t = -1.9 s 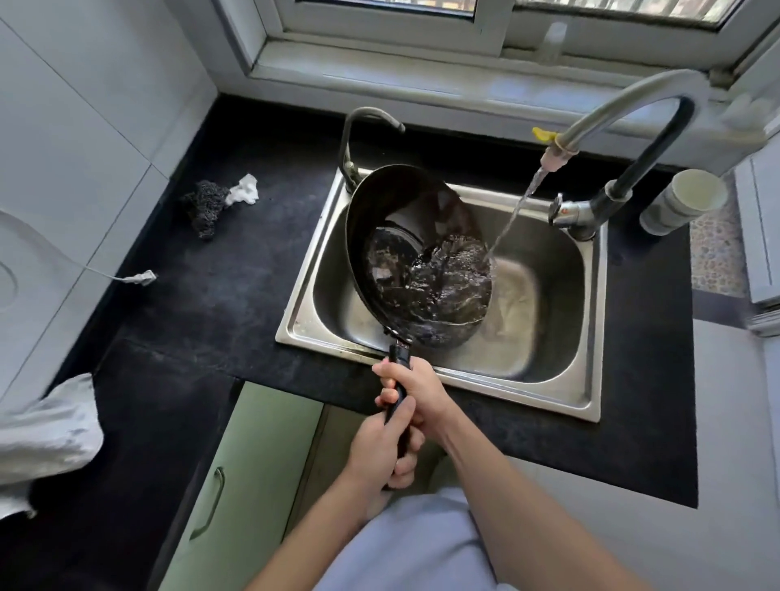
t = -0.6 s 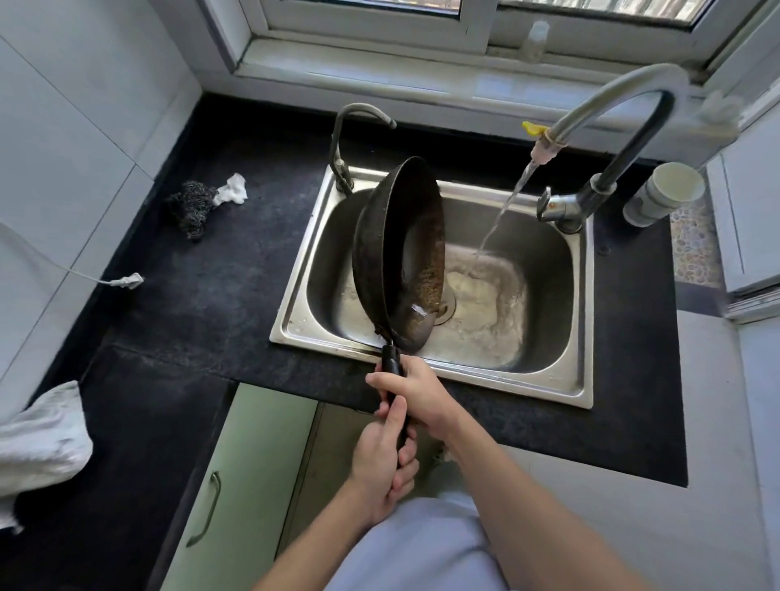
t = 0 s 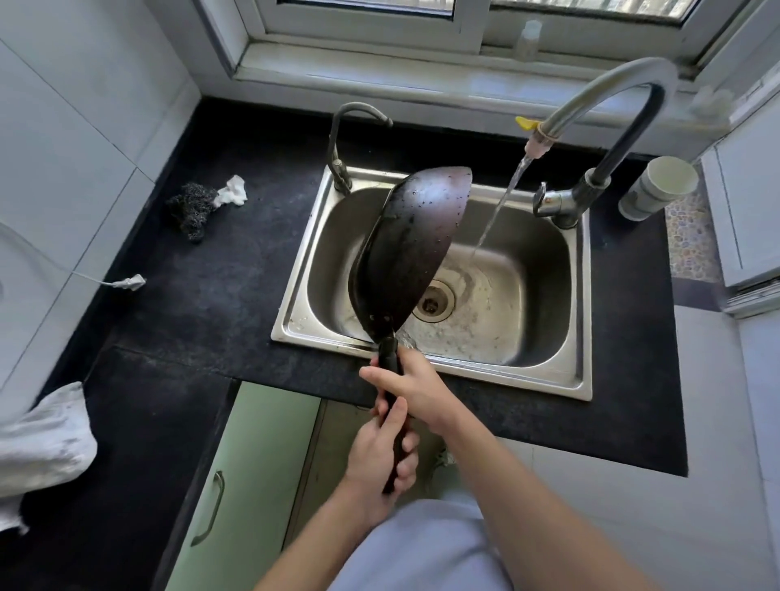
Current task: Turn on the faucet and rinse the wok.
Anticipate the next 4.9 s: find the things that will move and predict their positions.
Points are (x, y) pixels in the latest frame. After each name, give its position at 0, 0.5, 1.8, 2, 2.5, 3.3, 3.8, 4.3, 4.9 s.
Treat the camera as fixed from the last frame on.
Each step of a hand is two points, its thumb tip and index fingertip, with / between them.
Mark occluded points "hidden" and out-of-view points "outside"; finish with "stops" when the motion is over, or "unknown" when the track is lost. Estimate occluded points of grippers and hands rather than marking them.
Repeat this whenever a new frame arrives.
black wok: (408, 252) (420, 263) (467, 200) (475, 188) (491, 173) (438, 210) (417, 263) (465, 285) (473, 267)
left hand: (402, 403)/(408, 431) (408, 398)/(411, 421) (455, 355)/(460, 387) (468, 344)/(471, 372) (490, 322)/(491, 348) (428, 370)/(431, 401) (385, 414)/(386, 439) (439, 418)/(434, 445) (487, 400)/(495, 422)
right hand: (363, 372)/(375, 369) (369, 359)/(380, 364) (420, 314)/(429, 320) (433, 305)/(444, 311) (450, 288)/(459, 291) (390, 331)/(402, 333) (359, 365)/(369, 371) (409, 370)/(421, 383) (445, 355)/(465, 368)

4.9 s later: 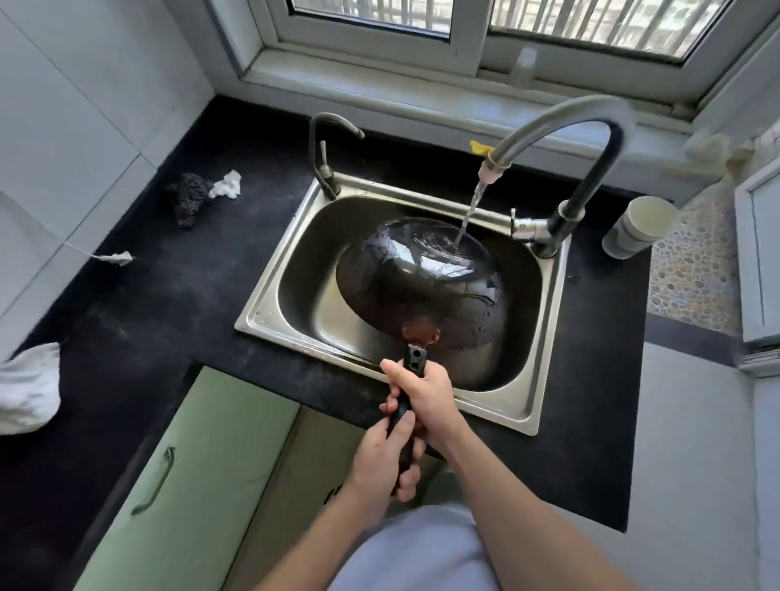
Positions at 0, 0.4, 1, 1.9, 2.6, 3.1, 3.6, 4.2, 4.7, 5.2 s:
black wok: (422, 284) (420, 294) (471, 282) (485, 272) (502, 274) (498, 264) (477, 250) (458, 238) (448, 228) (460, 248)
left hand: (414, 417)/(417, 441) (416, 408)/(420, 434) (497, 382)/(500, 410) (531, 398)/(533, 426) (539, 402)/(539, 429) (544, 384)/(538, 408) (545, 354)/(535, 378) (555, 321)/(544, 340) (559, 299)/(539, 314) (554, 342)/(545, 362)
right hand: (383, 366)/(398, 382) (391, 360)/(403, 376) (455, 343)/(475, 362) (479, 366)/(496, 377) (483, 368)/(502, 384) (485, 355)/(507, 369) (482, 336)/(504, 344) (481, 319)/(505, 321) (487, 305)/(514, 306) (485, 332)/(508, 337)

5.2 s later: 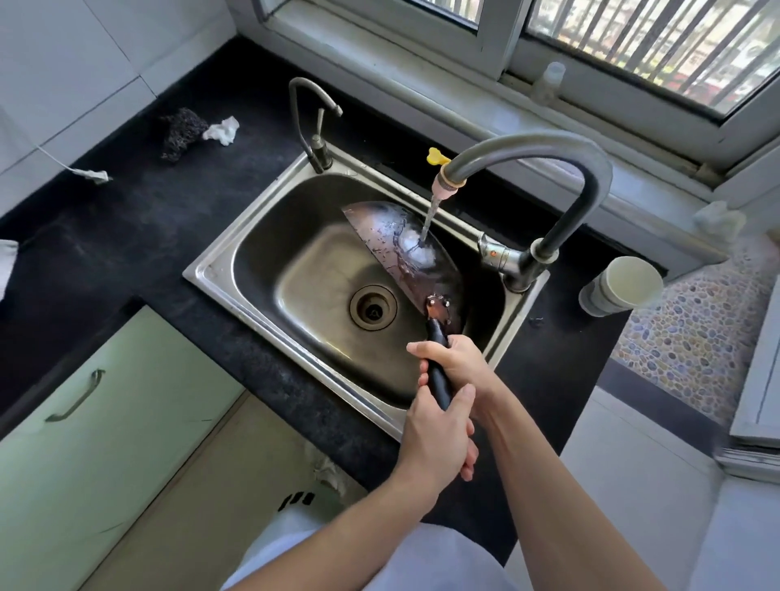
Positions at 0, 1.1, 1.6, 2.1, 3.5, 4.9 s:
black wok: (405, 258) (339, 288) (307, 269) (311, 253) (368, 291) (307, 265)
left hand: (465, 384)/(455, 401) (259, 444)/(252, 450) (243, 420)/(257, 438) (235, 400)/(249, 421) (296, 424)/(299, 455) (271, 414)/(260, 424)
right hand: (407, 351)/(426, 363) (285, 369)/(277, 386) (259, 357)/(264, 372) (255, 360)/(250, 377) (313, 382)/(311, 398) (266, 344)/(265, 361)

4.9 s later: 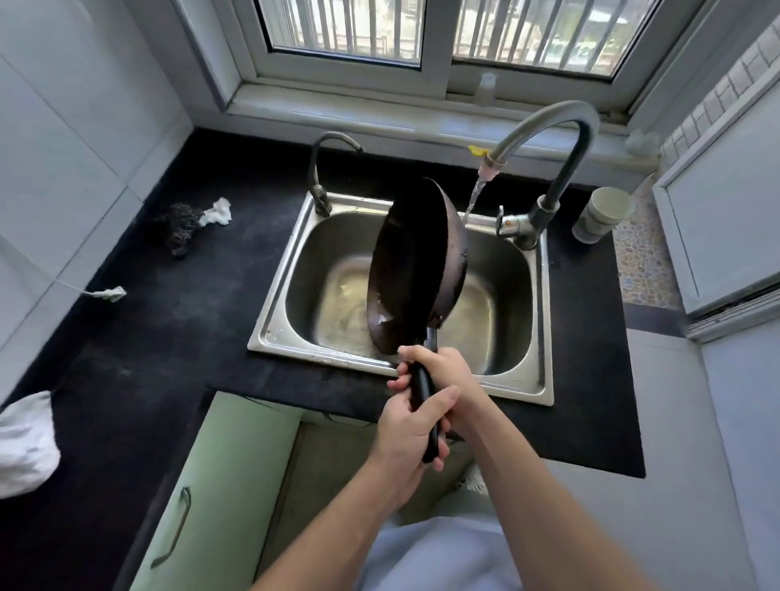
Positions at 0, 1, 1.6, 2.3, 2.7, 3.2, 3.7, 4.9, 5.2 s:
black wok: (417, 266) (415, 279) (414, 280) (417, 278) (416, 279) (412, 282) (409, 286) (395, 266) (371, 255)
left hand: (452, 393)/(444, 407) (416, 416)/(413, 429) (420, 419)/(409, 436) (420, 418)/(409, 435) (421, 417)/(410, 435) (416, 413)/(414, 434) (400, 415)/(392, 439) (391, 416)/(382, 447) (378, 405)/(370, 435)
right hand: (397, 352)/(405, 365) (381, 380)/(390, 394) (466, 327)/(467, 335) (498, 203)/(515, 198) (505, 200)/(527, 198) (473, 351)/(476, 352) (367, 378)/(371, 383) (357, 366)/(368, 371) (338, 359)/(349, 364)

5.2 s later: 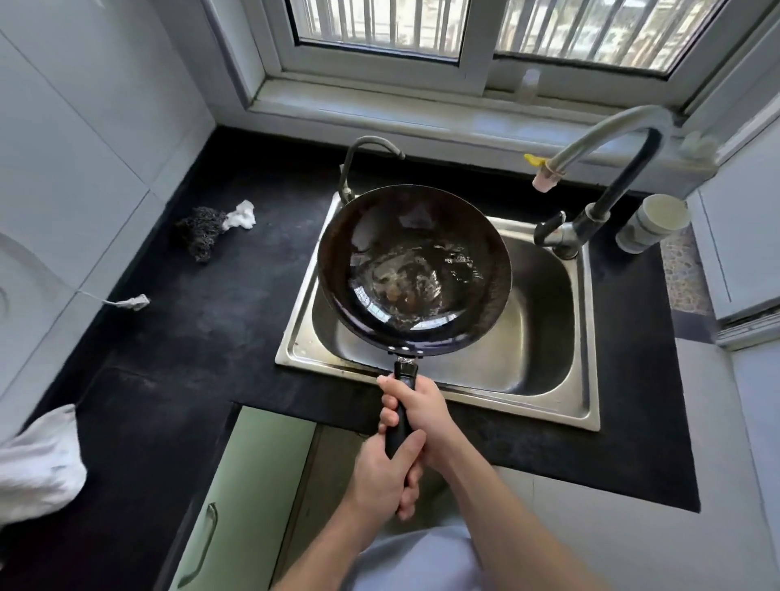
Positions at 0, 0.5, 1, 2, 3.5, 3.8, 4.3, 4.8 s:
black wok: (413, 271) (442, 282) (422, 270) (435, 284) (451, 276) (449, 270) (428, 281) (422, 281)
left hand: (422, 435)/(414, 468) (442, 448)/(434, 486) (431, 445)/(424, 472) (444, 452)/(441, 479) (453, 447)/(447, 467) (432, 416)/(461, 454) (437, 433)/(441, 486) (435, 460)/(440, 483)
right hand: (376, 382)/(389, 387) (399, 393)/(413, 398) (384, 391)/(399, 395) (396, 398)/(412, 404) (403, 394)/(415, 395) (402, 392)/(416, 396) (388, 409)/(409, 410) (384, 410)/(400, 415)

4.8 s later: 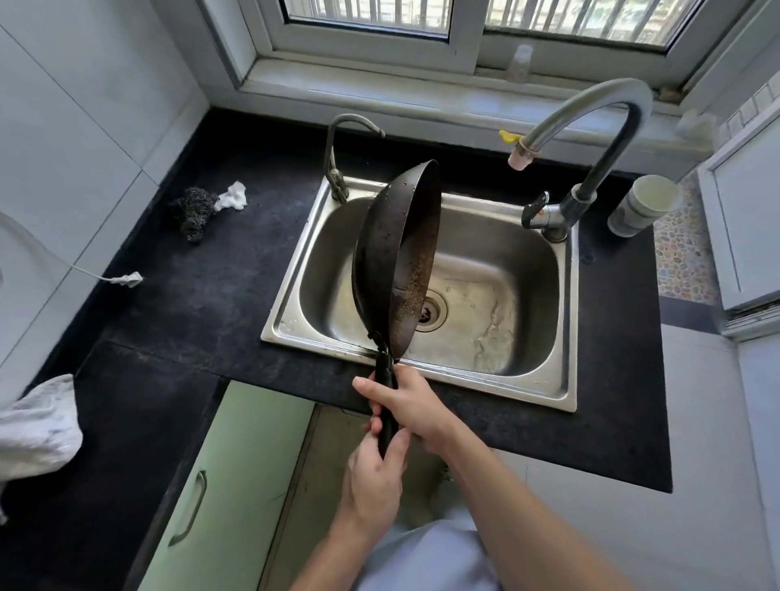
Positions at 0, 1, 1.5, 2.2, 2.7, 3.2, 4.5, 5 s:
black wok: (396, 260) (407, 253) (409, 257) (417, 260) (421, 262) (436, 267) (405, 286) (417, 294)
left hand: (402, 432)/(406, 453) (406, 421)/(406, 423) (409, 423)/(409, 429) (405, 421)/(398, 418) (408, 422)/(399, 423) (414, 426)/(405, 430) (406, 442)/(410, 465) (408, 440)/(407, 469)
right hand: (355, 383)/(371, 389) (362, 377)/(375, 380) (364, 380)/(377, 385) (364, 380)/(377, 383) (368, 379)/(378, 383) (373, 381)/(382, 383) (362, 387)/(385, 402) (369, 397)/(385, 407)

